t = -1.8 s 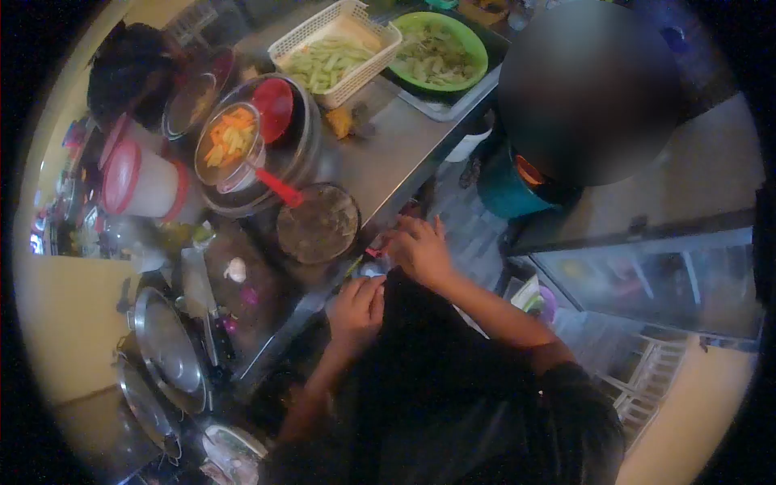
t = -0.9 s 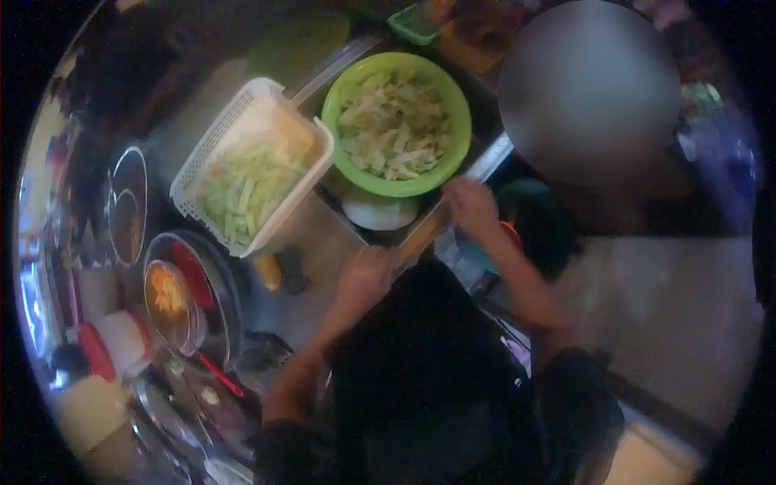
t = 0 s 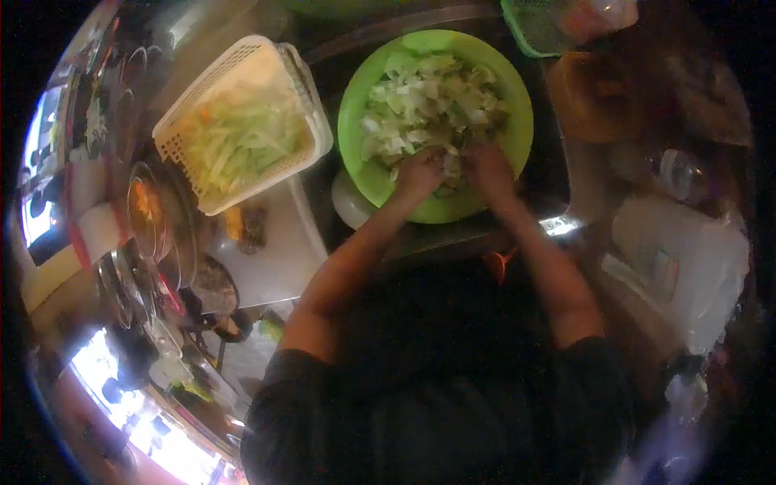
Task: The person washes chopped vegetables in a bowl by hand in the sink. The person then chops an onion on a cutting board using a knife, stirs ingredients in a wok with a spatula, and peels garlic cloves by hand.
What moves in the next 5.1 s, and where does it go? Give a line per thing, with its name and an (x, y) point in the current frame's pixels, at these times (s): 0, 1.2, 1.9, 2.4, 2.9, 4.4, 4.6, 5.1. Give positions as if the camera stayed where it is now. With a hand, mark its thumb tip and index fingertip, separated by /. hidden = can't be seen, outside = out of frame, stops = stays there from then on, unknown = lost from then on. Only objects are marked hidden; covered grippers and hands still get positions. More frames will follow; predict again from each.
chopped leafy cabbage: (433, 112) (427, 112) (423, 120) (421, 120) (421, 119) (439, 129) (421, 110) (427, 130)
left hand: (439, 166)/(435, 157) (436, 173)/(436, 161) (407, 171)/(406, 156) (451, 169)/(442, 157) (423, 166)/(433, 166) (437, 106)/(435, 94) (419, 123)/(414, 111) (355, 154)/(353, 131)
right hand: (467, 161)/(466, 156) (442, 138)/(443, 123) (463, 130)/(468, 123) (451, 141)/(448, 132) (432, 168)/(432, 155) (495, 126)/(500, 122) (445, 119)/(445, 112) (454, 106)/(454, 91)

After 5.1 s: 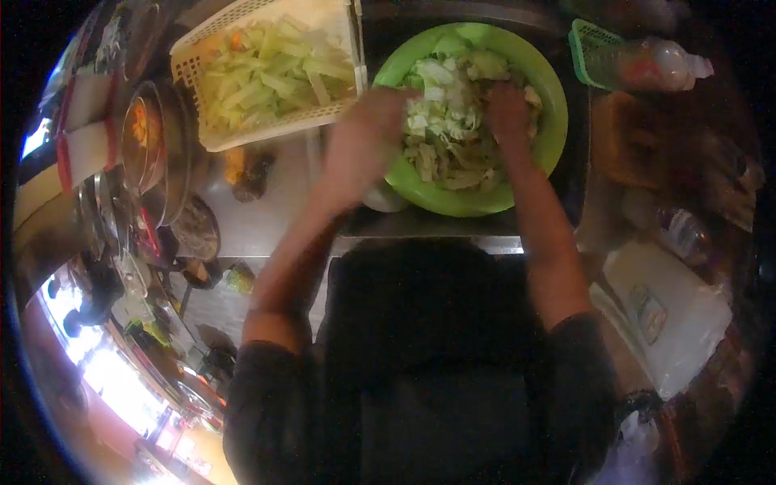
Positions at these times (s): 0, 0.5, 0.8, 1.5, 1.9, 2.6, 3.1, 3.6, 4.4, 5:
chopped leafy cabbage: (463, 119) (466, 122) (468, 123) (462, 110) (455, 117) (457, 128) (427, 153) (415, 171) (463, 109) (466, 133)
left hand: (402, 123)/(406, 98) (430, 124)/(436, 112) (424, 127)/(430, 119) (428, 169)/(432, 166) (309, 81)/(291, 63) (434, 140)/(431, 114) (436, 128)/(425, 111) (238, 116)/(232, 108) (444, 171)/(457, 148) (455, 113)/(441, 81)
right hand: (494, 103)/(498, 89) (502, 114)/(511, 105) (492, 139)/(498, 122) (431, 178)/(439, 164) (489, 104)/(486, 96) (506, 106)/(508, 85) (452, 98)/(456, 86) (277, 52)/(280, 47) (486, 167)/(481, 135) (486, 92)/(478, 74)

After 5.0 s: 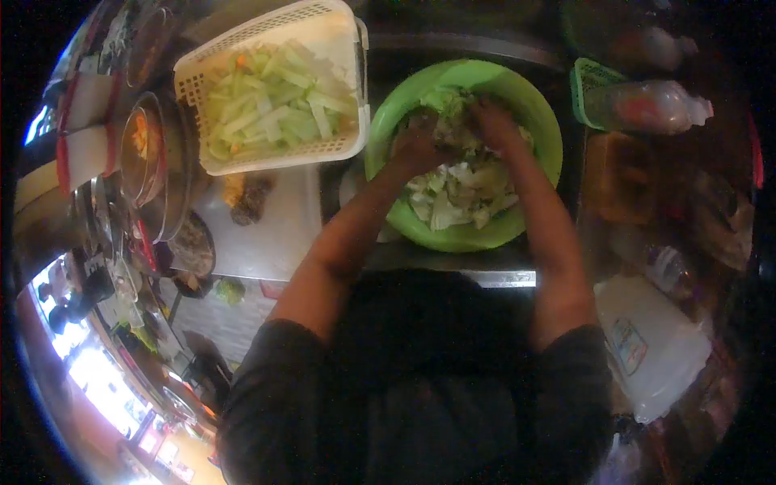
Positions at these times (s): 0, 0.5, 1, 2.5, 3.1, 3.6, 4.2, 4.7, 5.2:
chopped leafy cabbage: (462, 167) (468, 168) (458, 161) (464, 181) (451, 184) (451, 184) (451, 184) (466, 174) (470, 158)
handful of carrot and pale green vegetable strips: hidden hidden hidden (465, 138) (391, 99) (295, 72) (254, 99) (261, 103) (261, 103)
left hand: (452, 149)/(441, 116) (454, 170)/(462, 151) (487, 190)/(488, 164) (446, 116)/(458, 120) (336, 99)/(364, 89) (257, 151)/(237, 113) (179, 140)/(191, 134) (440, 158)/(435, 144) (486, 209)/(478, 184)
right hand: (484, 125)/(478, 107) (530, 144)/(526, 141) (524, 135)/(523, 125) (464, 146)/(466, 118) (429, 23)/(404, 16) (263, 64)/(253, 49) (377, 42)/(373, 36) (466, 141)/(467, 114) (488, 198)/(491, 178)

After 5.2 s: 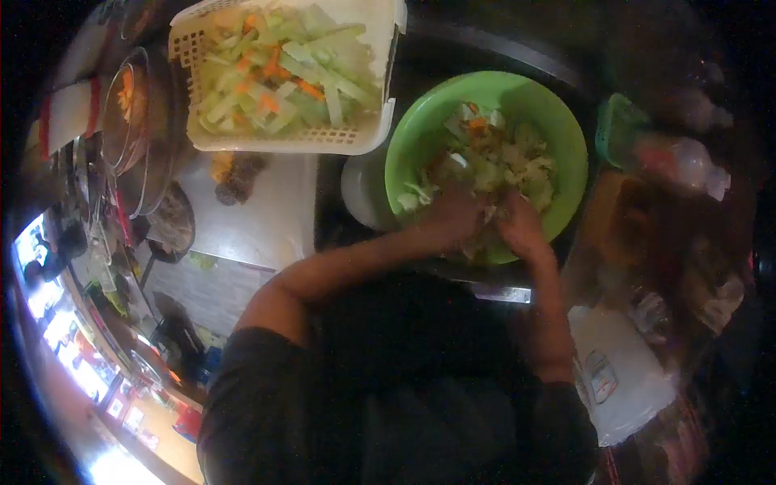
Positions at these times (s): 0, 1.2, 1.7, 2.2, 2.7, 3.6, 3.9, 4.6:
chopped leafy cabbage: (483, 167) (483, 181) (488, 186) (494, 196) (483, 196) (489, 187) (491, 183) (481, 189)
left hand: (490, 224)/(485, 196) (482, 126)/(487, 122) (495, 170)/(491, 145) (501, 143)/(503, 128) (513, 160)/(505, 130) (436, 157)/(458, 127) (485, 133)/(489, 119) (483, 184)/(477, 171)
right hand: (493, 213)/(500, 192) (502, 143)/(518, 118) (529, 159)/(510, 141) (528, 176)/(541, 154) (513, 178)/(526, 154) (449, 199)/(453, 170) (443, 240)/(450, 209) (479, 167)/(483, 151)

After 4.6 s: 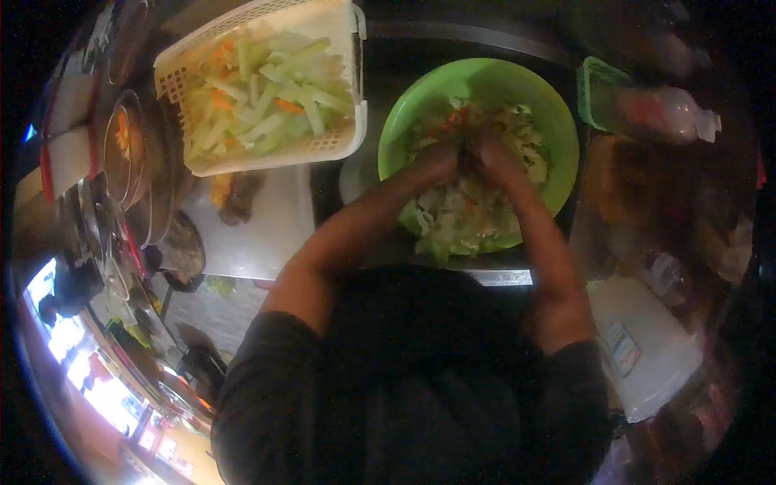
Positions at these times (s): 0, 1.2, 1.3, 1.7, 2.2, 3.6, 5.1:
left hand: (473, 170)/(467, 159) (479, 109)/(487, 109) (476, 107)/(486, 108) (489, 103)/(505, 110) (447, 94)/(477, 93) (452, 252)/(460, 212) (435, 137)/(446, 129)
right hand: (467, 154)/(468, 138) (500, 125)/(504, 108) (498, 129)/(504, 112) (503, 125)/(516, 100) (521, 154)/(504, 143) (492, 147)/(488, 131) (500, 134)/(504, 126)

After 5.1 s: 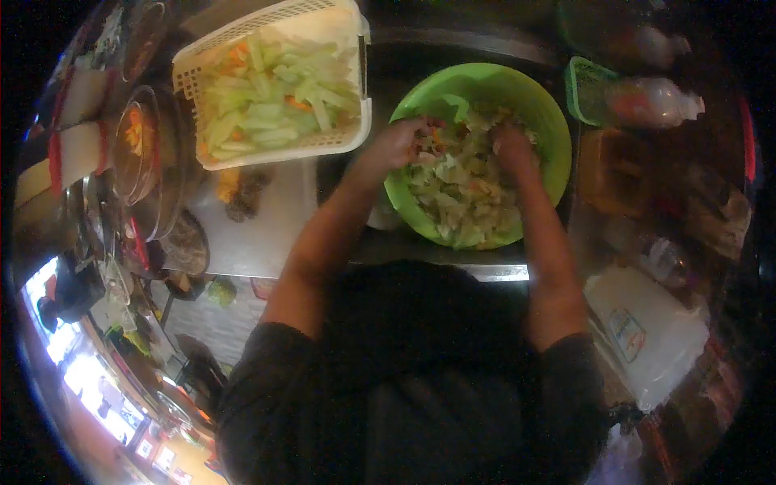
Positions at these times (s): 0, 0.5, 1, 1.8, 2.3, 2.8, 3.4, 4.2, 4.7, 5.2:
chopped leafy cabbage: (469, 177) (469, 170) (478, 169) (469, 165) (482, 158) (483, 143) stops
left hand: (434, 135)/(444, 128) (421, 130)/(424, 128) (449, 149)/(457, 150) (350, 120)/(332, 87) (469, 149)/(478, 119) (447, 173)/(450, 171) (468, 170)/(465, 160) (324, 123)/(316, 103) (431, 142)/(435, 129) (459, 176)/(462, 150)
right hand: (496, 135)/(499, 128) (486, 139)/(487, 130) (467, 159)/(473, 142) (479, 206)/(492, 153) (506, 125)/(531, 96) (498, 187)/(505, 175) (495, 180)/(502, 167) (470, 175)/(473, 173) (482, 180)/(488, 170) (480, 173)/(481, 168)

